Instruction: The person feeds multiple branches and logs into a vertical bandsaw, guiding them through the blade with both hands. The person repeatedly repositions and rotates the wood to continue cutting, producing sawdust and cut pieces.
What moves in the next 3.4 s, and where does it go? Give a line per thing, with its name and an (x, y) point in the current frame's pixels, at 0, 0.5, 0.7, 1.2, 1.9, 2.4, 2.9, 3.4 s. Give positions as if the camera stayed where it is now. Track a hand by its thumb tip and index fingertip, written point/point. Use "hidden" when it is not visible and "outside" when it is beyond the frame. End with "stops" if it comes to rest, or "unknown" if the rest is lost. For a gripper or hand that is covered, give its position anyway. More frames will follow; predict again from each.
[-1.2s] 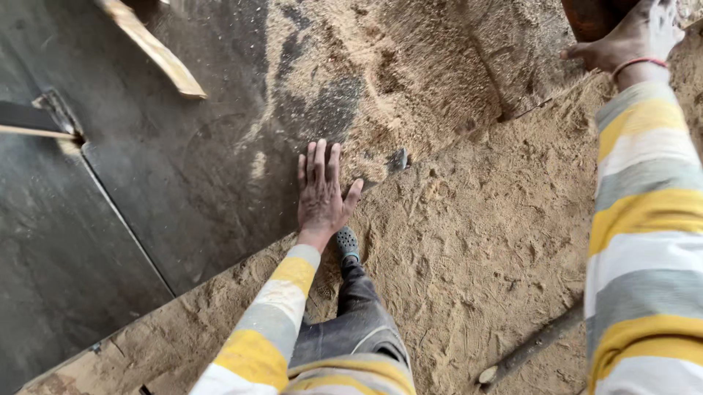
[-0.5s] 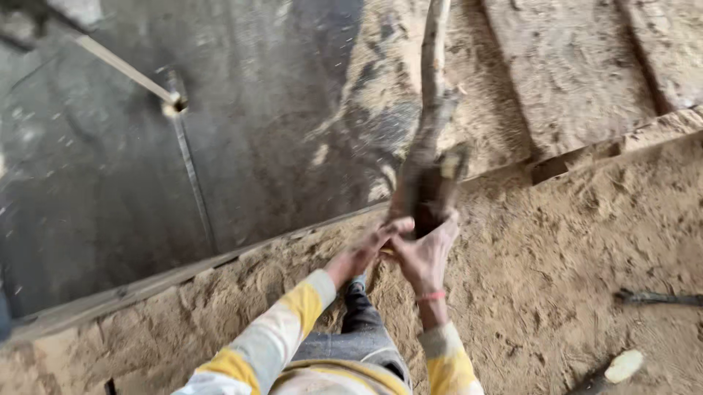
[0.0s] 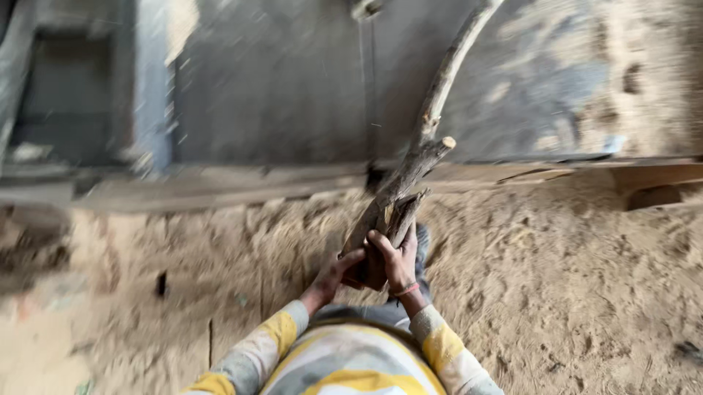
forked log with orange cut end: (398, 192) (310, 211) (329, 169) (410, 98) (425, 40) (470, 70) outside outside
left hand: (360, 251)/(366, 249) (291, 265)/(304, 273) (303, 226)/(315, 230) (438, 183)/(394, 139) (465, 116)/(406, 84) (474, 137)/(440, 93) (459, 149)/(446, 106) (491, 261)/(480, 242)
right hand: (375, 232)/(391, 210) (303, 248)/(316, 223) (319, 200)/(327, 178) (433, 112)/(432, 115) (453, 39)/(450, 55) (491, 58)/(473, 68) (531, 165)/(516, 176) (502, 308)/(500, 307)

